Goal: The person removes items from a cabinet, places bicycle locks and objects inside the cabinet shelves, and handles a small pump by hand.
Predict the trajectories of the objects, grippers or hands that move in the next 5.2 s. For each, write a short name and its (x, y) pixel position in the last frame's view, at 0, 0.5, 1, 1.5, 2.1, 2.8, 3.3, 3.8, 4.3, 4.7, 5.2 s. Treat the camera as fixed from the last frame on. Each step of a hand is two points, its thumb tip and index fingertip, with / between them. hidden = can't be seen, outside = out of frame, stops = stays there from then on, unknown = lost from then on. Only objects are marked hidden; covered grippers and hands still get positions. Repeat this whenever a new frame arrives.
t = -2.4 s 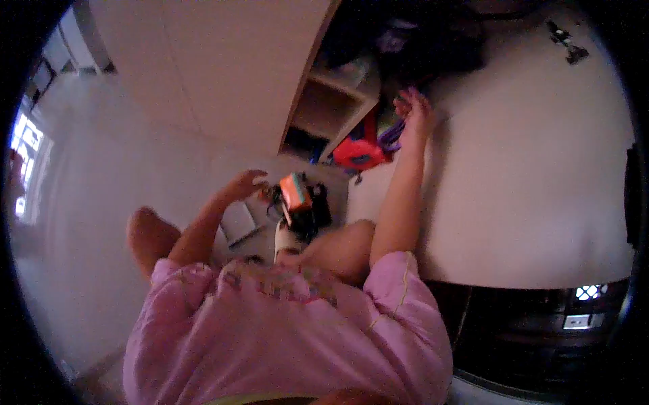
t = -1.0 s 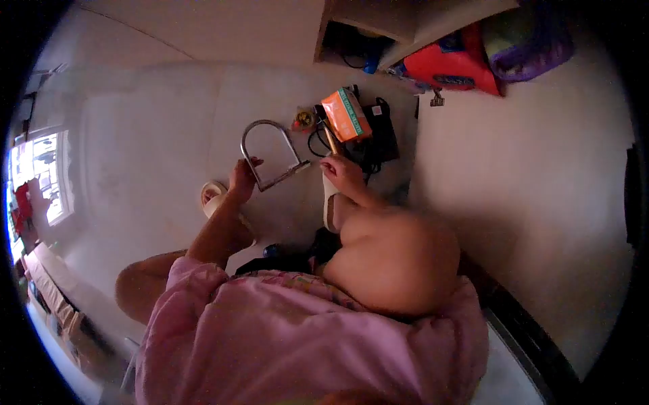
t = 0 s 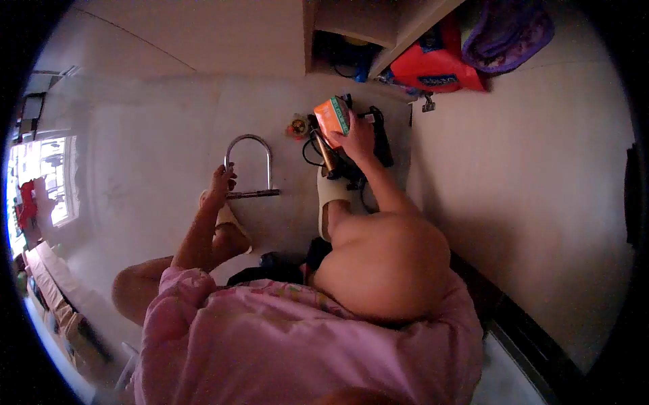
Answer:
silver U-shaped bicycle lock: (249, 167) (250, 171) (275, 140) stops
orange box with green stripe: (333, 119) (325, 124) (331, 120) (331, 120) (331, 120) (331, 120) (331, 120) (328, 123) (343, 113) (352, 53) hidden
yellow and blue foot pump: hidden hidden hidden hidden (333, 143) (302, 175) (306, 197) (290, 191) stops
gold and black hand pump: (323, 150) (323, 150) (323, 150) (323, 150) (323, 150) (323, 150) (323, 150) (323, 150) (319, 129) (331, 102) (331, 102)
left hand: (231, 168)/(234, 165) (232, 179)/(223, 168) (297, 142)/(298, 136) (336, 69)/(339, 57) (325, 66)/(331, 57) (322, 81)/(324, 80) (295, 205)/(296, 175) (294, 173)/(291, 149) (314, 129)/(310, 116) (330, 95)/(326, 85) (303, 120)/(305, 115)
right hand: (332, 132)/(350, 115) (325, 142)/(344, 123) (359, 34)/(374, 40) (374, 38)/(370, 41) (355, 155)/(353, 140) (320, 186)/(315, 175) (307, 198)/(303, 190) (324, 139)/(346, 126) (353, 123)/(351, 121) (372, 43)/(369, 39) (359, 42)/(369, 40)

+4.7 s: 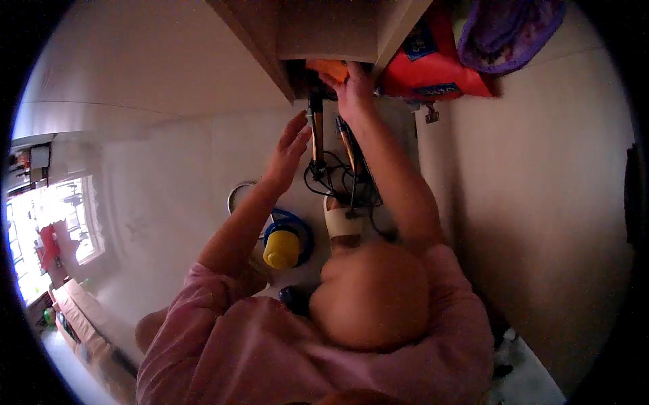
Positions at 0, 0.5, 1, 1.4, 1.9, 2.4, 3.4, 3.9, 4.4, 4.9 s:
yellow and blue foot pump: (284, 245) (284, 245) (284, 245) (284, 245) (278, 250) (290, 257) stops
gold and black hand pump: (316, 134) (316, 134) (313, 133) (316, 135) (316, 136) (316, 136) (317, 125) (293, 170) (276, 174) (273, 172)
yellow tape measure: (273, 173) (273, 173) (273, 173) (273, 173) (273, 173) (273, 173) (360, 153) (361, 150) (311, 164) (357, 92)
left hand: (308, 130)/(305, 115) (287, 161)/(291, 152) (316, 157)/(310, 141) (312, 168)/(305, 156) (259, 244)/(260, 232) (269, 214)/(266, 205) (321, 142)/(300, 129) (300, 179)/(299, 178) (285, 189)/(285, 182) (282, 186)/(282, 177)
right hand: (347, 55)/(345, 49) (335, 55)/(349, 48) (336, 120)/(342, 98) (343, 133)/(345, 117) (303, 236)/(302, 215) (301, 229)/(298, 216) (355, 160)/(359, 147) (358, 157)/(360, 147) (306, 169)/(312, 157) (363, 100)/(359, 84)

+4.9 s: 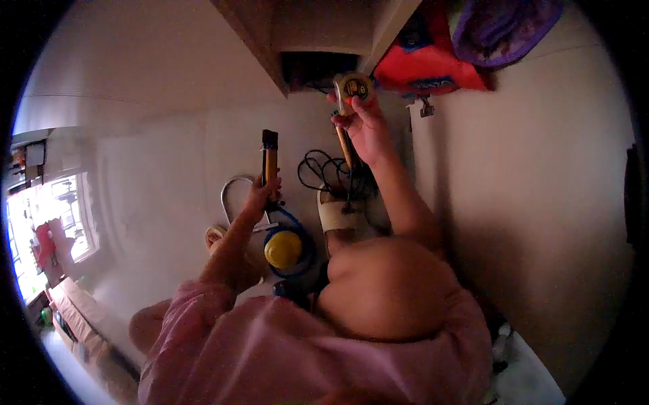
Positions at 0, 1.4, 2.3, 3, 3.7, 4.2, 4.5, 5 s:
silver U-shaped bicycle lock: (243, 202) (243, 202) (243, 202) (243, 202) (243, 202) (243, 202) (257, 192) (266, 151)
gold and black hand pump: (270, 167) (290, 153) (290, 165) (308, 146) (330, 132) (340, 154) (339, 153) (334, 144)
gold and black hand pump: (345, 148) (345, 148) (343, 140) (327, 141) (322, 132) (332, 170) (333, 168) (336, 151)
yellow tape measure: (354, 90) hidden hidden hidden (295, 173) stops
left hand: (279, 180)/(278, 172) (290, 169)/(306, 154) (299, 192)/(301, 178) (322, 175)/(320, 162) (342, 159)/(321, 140) (237, 213)/(229, 209) (245, 211)/(238, 210) (233, 179)/(229, 147)
right hand: (359, 98)/(355, 82) (310, 196)/(302, 187) (340, 162)/(345, 132) (325, 168)/(332, 139) (318, 190)/(342, 143) (360, 173)/(340, 158) (360, 173)/(342, 162) (354, 166)/(340, 153)

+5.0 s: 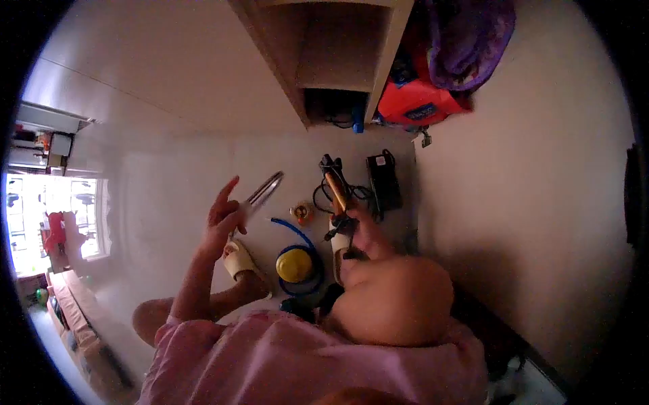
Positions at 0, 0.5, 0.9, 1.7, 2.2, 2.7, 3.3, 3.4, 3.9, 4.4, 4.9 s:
silver U-shaped bicycle lock: (260, 195) (310, 52) (313, 33) hidden hidden hidden (336, 63) (339, 57) (286, 30) (291, 46) (291, 46)
gold and black hand pump: (336, 192) (341, 190) (340, 193) (359, 180) (346, 182) (312, 178) (294, 189) (295, 176) hidden hidden hidden
gold and black hand pump: (332, 198) (336, 196) (336, 198) (356, 189) (343, 190) (325, 172) (311, 189) (314, 176) hidden hidden hidden
left hand: (242, 213)/(241, 187) (306, 62)/(299, 44) (307, 23)/(302, 8) (321, 80)/(336, 63) (338, 123)/(345, 105) (331, 194)/(331, 195) (311, 214)/(313, 211) (310, 203)/(314, 197) (339, 78)/(338, 63) (346, 50)/(343, 32) (334, 87)/(344, 52)
right hand: (350, 212)/(340, 200) (355, 210)/(344, 201) (352, 214)/(342, 205) (371, 207)/(364, 187) (359, 212)/(352, 189) (320, 228)/(325, 186) (348, 45)/(354, 46) (338, 41)/(354, 35) (285, 44)/(287, 25) (380, 111)/(389, 95) (347, 94)/(351, 79)

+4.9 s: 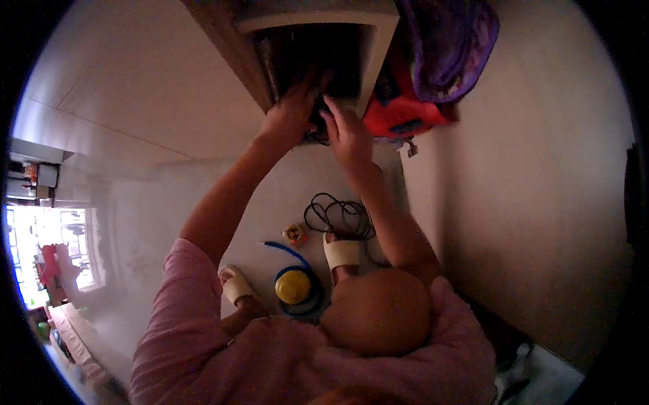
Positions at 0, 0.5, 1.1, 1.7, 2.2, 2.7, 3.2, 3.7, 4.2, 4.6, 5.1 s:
silver U-shaped bicycle lock: (267, 67) (267, 67) (267, 67) (267, 67) (267, 67) (267, 67) (267, 67) (267, 67) (267, 67) (267, 67) (337, 60)
left hand: (312, 106)/(320, 70) (309, 96)/(310, 60) (312, 116)/(323, 84) (310, 91)/(298, 50) (322, 114)/(337, 62) (310, 90)/(316, 60) (305, 91)/(313, 59) (297, 115)/(296, 107) (312, 107)/(317, 96) (307, 112)/(312, 105) (354, 64)/(344, 51)
right hand: (326, 113)/(329, 97) (342, 110)/(342, 89) (341, 99)/(336, 73) (350, 106)/(343, 86) (332, 109)/(331, 95) (334, 97)/(329, 79) (330, 87)/(329, 66) (331, 98)/(325, 83) (337, 109)/(333, 82) (358, 126)/(358, 117) (341, 116)/(345, 105)

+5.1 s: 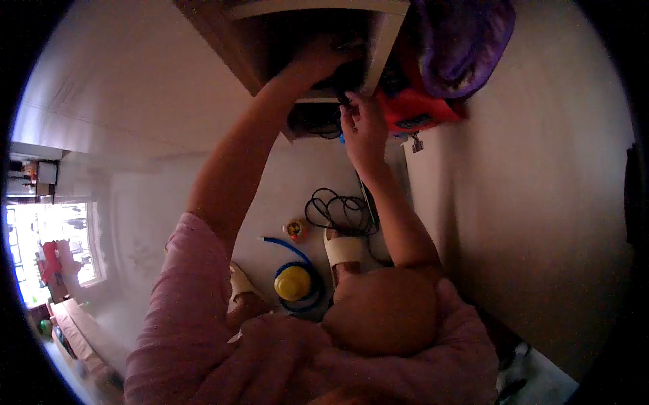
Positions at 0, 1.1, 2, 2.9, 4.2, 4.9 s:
silver U-shaped bicycle lock: (340, 48) (285, 32) (275, 42) (302, 263) (269, 65) (264, 45)
left hand: (358, 52)/(347, 38) (303, 24)/(296, 31) (291, 81)/(297, 53) (258, 247)/(252, 234) (273, 143)/(276, 123) (300, 152)/(300, 137)
right hand: (344, 108)/(348, 96) (315, 85)/(321, 50) (315, 75)/(315, 60) (317, 86)/(314, 62) (285, 97)/(281, 114) (269, 34)/(266, 27)

